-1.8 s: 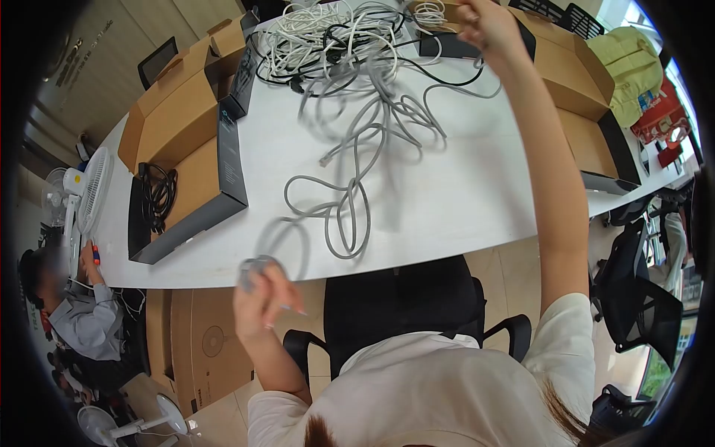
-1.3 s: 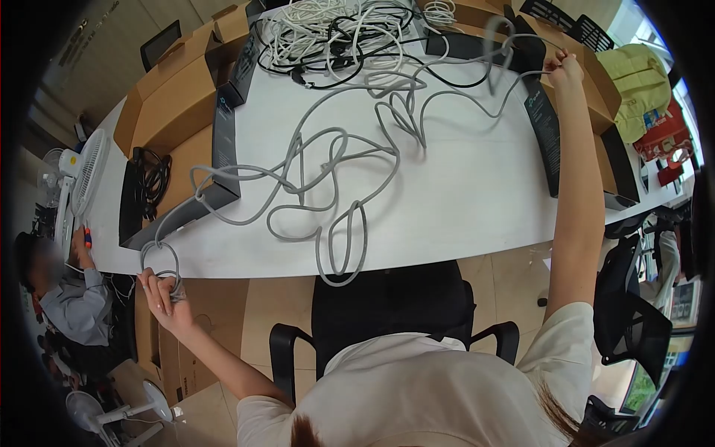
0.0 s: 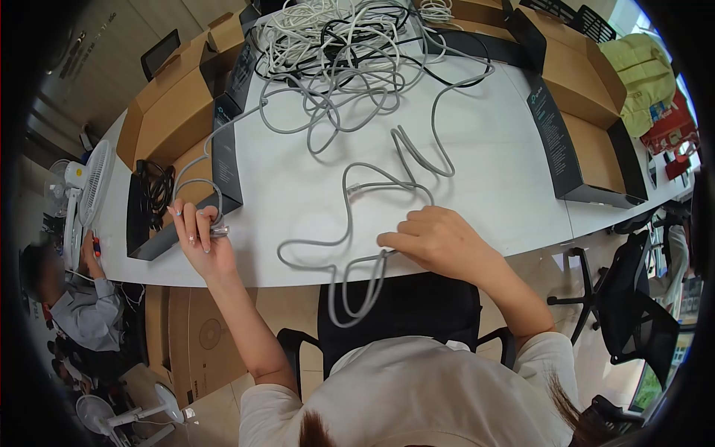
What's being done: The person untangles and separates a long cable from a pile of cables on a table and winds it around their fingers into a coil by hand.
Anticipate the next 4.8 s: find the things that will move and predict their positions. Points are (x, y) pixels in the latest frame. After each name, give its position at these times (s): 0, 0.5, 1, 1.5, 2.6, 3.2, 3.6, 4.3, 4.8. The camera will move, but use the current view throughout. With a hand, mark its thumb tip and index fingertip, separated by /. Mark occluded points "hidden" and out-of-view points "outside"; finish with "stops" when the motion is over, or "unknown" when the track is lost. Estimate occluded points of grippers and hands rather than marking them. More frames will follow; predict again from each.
long gray cable: (346, 168) (339, 123) (325, 121) (309, 111) (294, 118) (277, 173) (297, 170) (363, 171) (368, 188)
left hand: (172, 210)/(179, 214) (158, 235)/(169, 242) (133, 298)/(146, 308) (129, 296)/(138, 304) (135, 303)/(138, 308) (144, 298)/(147, 305) (155, 286)/(156, 283) (204, 262)/(187, 247) (279, 234)/(220, 200)
right hand: (407, 240)/(389, 234) (525, 124)/(514, 116) (547, 41)/(544, 45) (457, 172)/(478, 107) (538, 115)/(548, 82) (480, 78)/(494, 44) (513, 70)/(521, 67) (329, 206)/(305, 190) (340, 236)/(326, 230)

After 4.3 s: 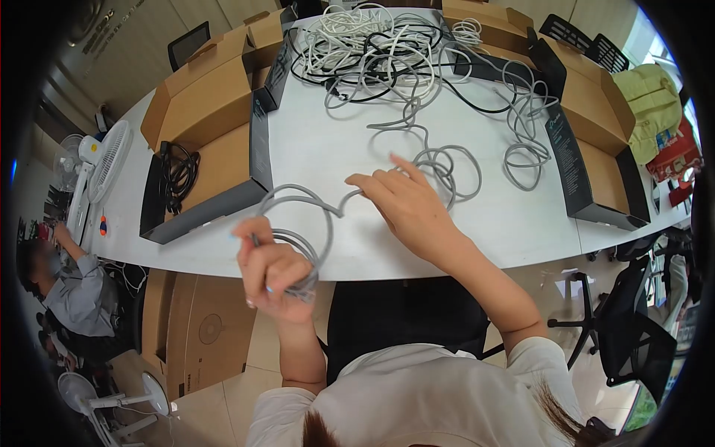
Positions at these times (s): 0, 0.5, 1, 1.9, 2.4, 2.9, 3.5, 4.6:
long gray cable: (419, 168) (422, 183) (394, 194) (402, 183) (393, 168) (431, 180) (417, 180) (428, 185)
left hand: (247, 238)/(236, 218) (341, 215)/(284, 173) (237, 242)/(233, 170) (359, 264)/(351, 204) (362, 212)/(372, 180) (322, 189)/(317, 143) (274, 203)/(265, 161) (314, 196)/(278, 159)
right hand: (375, 201)/(356, 181) (384, 229)/(372, 222) (409, 199)/(400, 192) (417, 175)/(410, 174) (409, 164)/(406, 157) (410, 230)/(398, 211) (390, 218)/(377, 205) (377, 238)/(379, 224)

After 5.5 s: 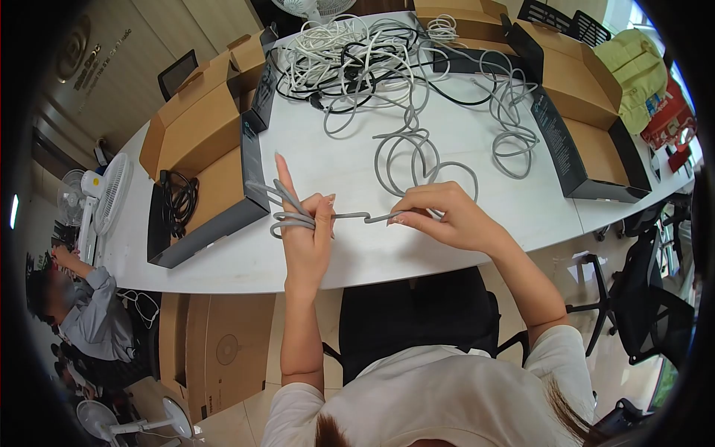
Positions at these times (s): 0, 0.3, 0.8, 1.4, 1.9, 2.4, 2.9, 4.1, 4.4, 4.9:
long gray cable: (397, 190) (402, 170) (429, 160) (417, 161) (384, 180) (374, 163) (378, 163) (384, 176) (383, 159) (344, 160)
left hand: (325, 196)/(279, 160) (356, 212)/(351, 206) (326, 186)/(342, 206) (309, 193)/(332, 212) (311, 218)/(335, 251) (300, 236)/(287, 262) (295, 223)/(283, 233) (347, 194)/(337, 174) (342, 205)/(339, 215) (217, 198)/(213, 152)
right hand: (400, 222)/(399, 219) (398, 205)/(399, 196) (378, 208)/(353, 181) (406, 196)/(384, 189) (361, 141)/(357, 137) (374, 95)/(372, 85) (377, 124)/(370, 112) (397, 184)/(389, 192) (395, 161)/(391, 163) (346, 199)/(343, 187)

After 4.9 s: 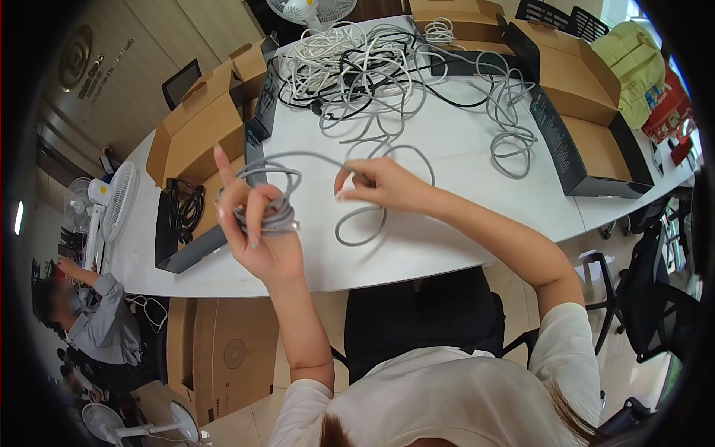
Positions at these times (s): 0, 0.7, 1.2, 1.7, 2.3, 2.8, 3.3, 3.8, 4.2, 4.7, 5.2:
long gray cable: (341, 165) (377, 181) (379, 185) (374, 162) (362, 130) (340, 142) (374, 166) (399, 170) (380, 145) (401, 176) (423, 176)
left hand: (220, 204)/(216, 161) (334, 204)/(305, 156) (328, 213)/(300, 173) (308, 205)/(317, 208) (201, 233)/(208, 262) (124, 267)/(111, 234) (202, 175)/(184, 154) (279, 271)/(270, 272) (195, 338)/(182, 323) (266, 186)/(237, 156) (366, 264)/(361, 256)
right hand: (346, 203)/(342, 192) (377, 222)/(379, 212) (406, 234)/(390, 192) (433, 168)/(432, 160) (478, 100)/(481, 96) (470, 148)/(468, 144) (479, 166)/(478, 165) (493, 127)/(491, 124) (460, 148)/(458, 145) (459, 189)/(455, 185) (457, 187)/(445, 144)

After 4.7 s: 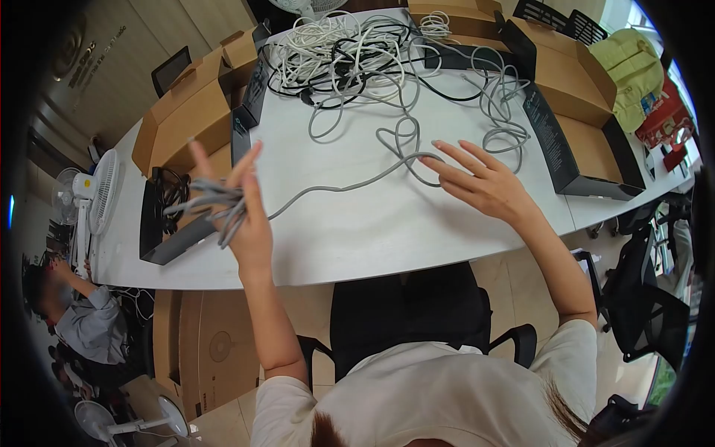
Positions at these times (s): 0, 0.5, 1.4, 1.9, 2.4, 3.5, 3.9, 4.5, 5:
long gray cable: (391, 168) (413, 169) (348, 166) (371, 172) (361, 139) (346, 130) (349, 136) (349, 108) (362, 152)
left hand: (251, 176)/(222, 144) (353, 257)/(348, 249) (170, 214)/(163, 181) (345, 184)/(320, 143) (313, 180)/(318, 209) (288, 175)/(308, 200) (314, 210)/(319, 235) (158, 329)/(179, 357) (92, 298)/(83, 272)
right hand: (450, 183)/(446, 179) (448, 181)/(438, 137) (382, 154)/(376, 147) (420, 158)/(399, 150) (415, 127)/(409, 105) (390, 112)/(412, 70) (413, 49)/(408, 38) (440, 40)/(440, 39) (410, 130)/(404, 128)

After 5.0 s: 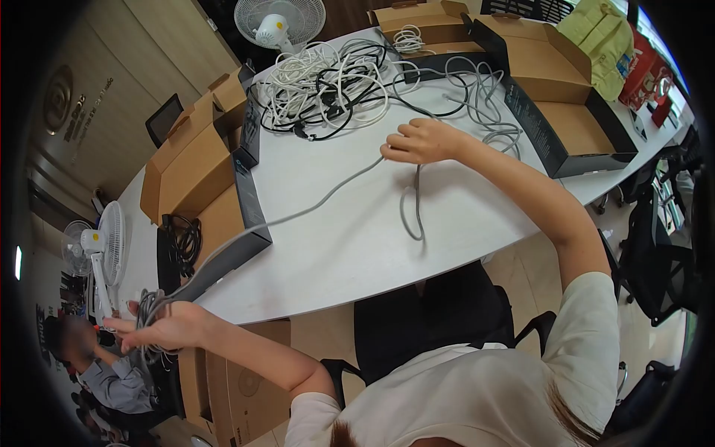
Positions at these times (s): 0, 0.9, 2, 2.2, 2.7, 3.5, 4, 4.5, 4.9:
long gray cable: (357, 175) (352, 187) (367, 174) (353, 141) (364, 145) (385, 215) (334, 178) (315, 184) (322, 193)
left hand: (121, 337)/(108, 315) (342, 365)/(361, 366) (346, 199)/(326, 173) (327, 204)/(306, 187) (335, 215)/(313, 199) (347, 239)/(357, 258) (222, 272)/(233, 287) (149, 354)/(134, 314) (194, 252)/(170, 253)
right hand: (400, 147)/(394, 146) (356, 95)/(355, 87) (380, 154)/(368, 144) (411, 142)/(402, 107) (415, 206)/(414, 165) (388, 160)/(378, 134) (344, 145)/(352, 160) (399, 137)/(410, 147) (420, 123)/(427, 137)

